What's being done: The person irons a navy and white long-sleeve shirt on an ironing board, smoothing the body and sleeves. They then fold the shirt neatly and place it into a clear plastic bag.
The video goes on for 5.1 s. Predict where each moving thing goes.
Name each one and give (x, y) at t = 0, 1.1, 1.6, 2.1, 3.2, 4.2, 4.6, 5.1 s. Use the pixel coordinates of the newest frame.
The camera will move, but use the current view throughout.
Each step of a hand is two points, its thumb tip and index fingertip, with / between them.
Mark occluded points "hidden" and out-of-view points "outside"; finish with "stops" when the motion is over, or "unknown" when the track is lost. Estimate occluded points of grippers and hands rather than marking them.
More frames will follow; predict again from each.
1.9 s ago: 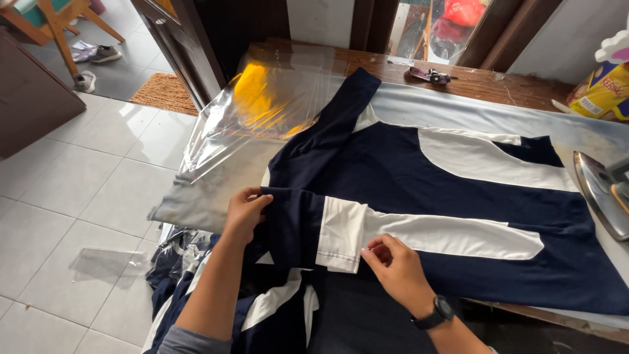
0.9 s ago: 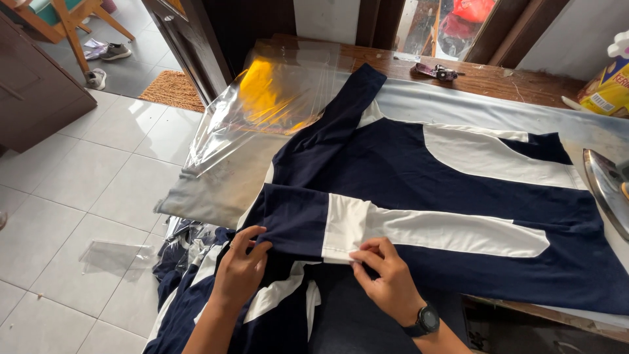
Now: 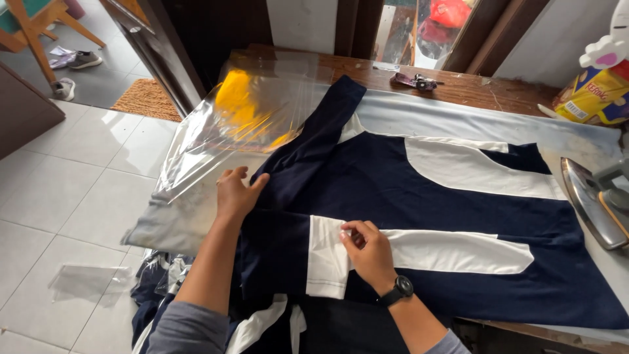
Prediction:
navy and white shirt: (398, 214) (390, 217) (389, 210) (387, 215) (387, 220) (384, 205) (389, 247) (394, 250)
gray clothes iron: (599, 202) (606, 212) (415, 206) (360, 192) (603, 190) (624, 196) stops
left hand: (262, 177)/(247, 173) (251, 167)/(244, 170) (246, 162)/(237, 163) (243, 164)/(233, 166) (250, 160)/(246, 166) (268, 121)/(274, 107) (234, 228)/(241, 231) (263, 213)/(253, 208)
right hand: (342, 235)/(343, 229) (611, 194)/outside (405, 213)/(436, 198) (351, 196)/(373, 186) (604, 165)/outside (518, 151)/(520, 148) (570, 257)/(549, 244) (572, 272)/(563, 260)

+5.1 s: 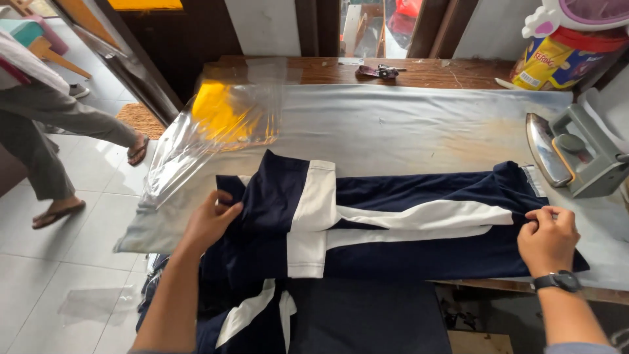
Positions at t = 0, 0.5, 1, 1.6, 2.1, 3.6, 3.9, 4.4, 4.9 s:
left hand: (241, 204)/(232, 203) (240, 261)/(254, 235) (253, 327)/(278, 264) (241, 241)/(219, 222) (228, 235)/(219, 232) (220, 189)/(216, 180) (225, 192)/(223, 180) (232, 190)/(232, 178) (233, 188)/(231, 181)
right hand: (538, 228)/(529, 217) (525, 215)/(528, 219) (532, 204)/(538, 204) (558, 209)/(564, 210) (564, 218)/(566, 219) (524, 178)/(544, 190) (533, 178)/(542, 174) (539, 213)/(563, 225) (550, 202)/(568, 203)

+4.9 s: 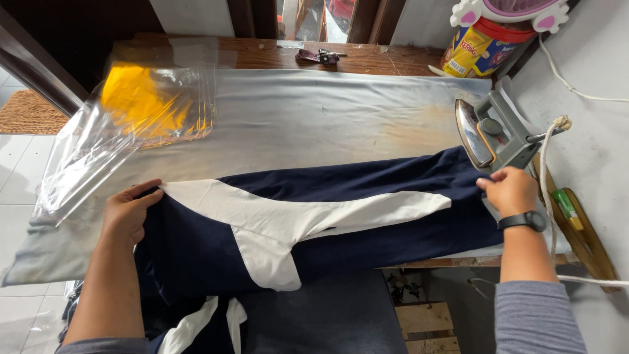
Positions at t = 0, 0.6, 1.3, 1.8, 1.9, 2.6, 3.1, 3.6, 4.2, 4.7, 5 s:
left hand: (161, 190)/(159, 182) (147, 187)/(139, 181) (132, 186)/(132, 188) (132, 194)/(141, 189) (136, 191)/(141, 189) (309, 193)/(313, 171) (321, 221)/(313, 172) (324, 231)/(313, 173) (323, 228)/(311, 170) (296, 227)/(285, 174) (195, 201)/(180, 171)
right hand: (478, 181)/(491, 182) (472, 167)/(486, 173) (461, 169)/(452, 152) (461, 167)/(446, 153) (462, 166)/(447, 152) (469, 172)/(476, 179) (468, 178)/(483, 170) (431, 163)/(431, 146) (450, 157)/(440, 149) (487, 125)/(513, 114) (503, 134)/(529, 112)

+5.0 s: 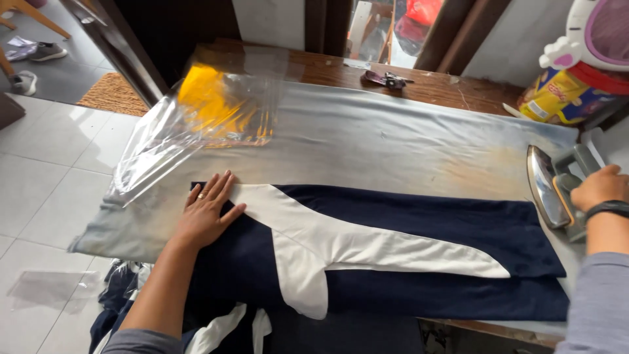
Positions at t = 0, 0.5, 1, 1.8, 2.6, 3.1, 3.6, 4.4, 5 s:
gray clothes iron: (568, 187) (364, 213) (373, 244) (487, 247) (567, 208) (565, 217) stops
left hand: (242, 207)/(234, 175) (227, 195)/(225, 176) (229, 195)/(223, 175) (344, 224)/(346, 194) (350, 230)/(343, 191) (241, 213)/(233, 183) (256, 232)/(273, 210) (215, 199)/(233, 195) (205, 271)/(205, 205)
right hand: (580, 191)/(618, 172) (350, 200)/(388, 191) (368, 251)/(389, 222) (486, 250)/(517, 235) (535, 185)/(605, 165) (410, 249)/(422, 209) (309, 306)/(276, 306) (313, 216)/(326, 192) (303, 231)/(309, 204)

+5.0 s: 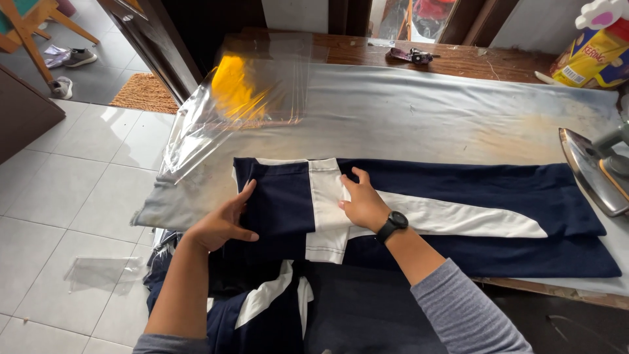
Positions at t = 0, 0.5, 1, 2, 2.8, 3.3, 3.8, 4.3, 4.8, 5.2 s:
navy and white shirt: (398, 214) (402, 216) (401, 216) (398, 215) (398, 215) (392, 216) (382, 215) (368, 216) (363, 213) (368, 214)
left hand: (254, 241)/(250, 182) (255, 247)/(256, 217) (254, 235)/(243, 210) (269, 209)/(262, 181) (421, 200)/(412, 172) (425, 234)/(413, 171) (483, 292)/(485, 233) (464, 293)/(477, 247) (473, 277)/(493, 261) (460, 288)/(480, 265)
right hand: (341, 203)/(345, 178) (330, 195)/(333, 171) (265, 207)/(263, 180) (393, 197)/(403, 166) (512, 180)/(540, 169) (556, 215)/(596, 210) (528, 197)/(540, 178) (458, 224)/(469, 196) (465, 193)/(476, 170) (467, 210)/(483, 184)

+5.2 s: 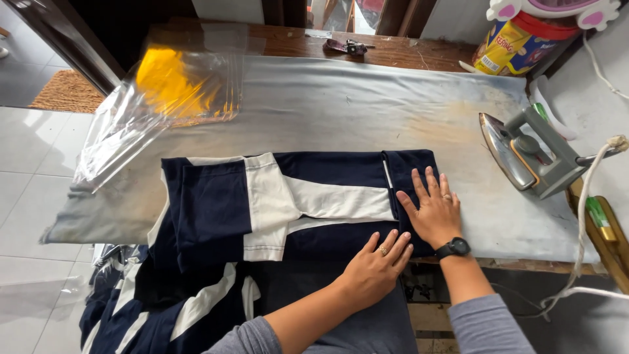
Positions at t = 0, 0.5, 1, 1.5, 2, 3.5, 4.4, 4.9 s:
navy and white shirt: (300, 208) (300, 208) (300, 208) (300, 208) (300, 208) (351, 201) (329, 204) (335, 203)
gray clothes iron: (531, 152) (521, 151) (474, 162) (425, 197) (491, 185) (515, 183) stops
left hand: (396, 270)/(412, 247) (350, 294)/(362, 272) (247, 303)/(250, 285) (292, 299)/(298, 284) (274, 291)/(279, 276) (278, 191)/(310, 193) (285, 213)/(271, 174) (290, 260)/(277, 214)
right hand: (400, 195)/(414, 170) (533, 123)/(560, 107) (457, 132)/(487, 137) (410, 162)/(442, 170) (474, 152)/(514, 162) (303, 196)/(317, 163) (361, 184)/(370, 157) (359, 161)/(369, 140)

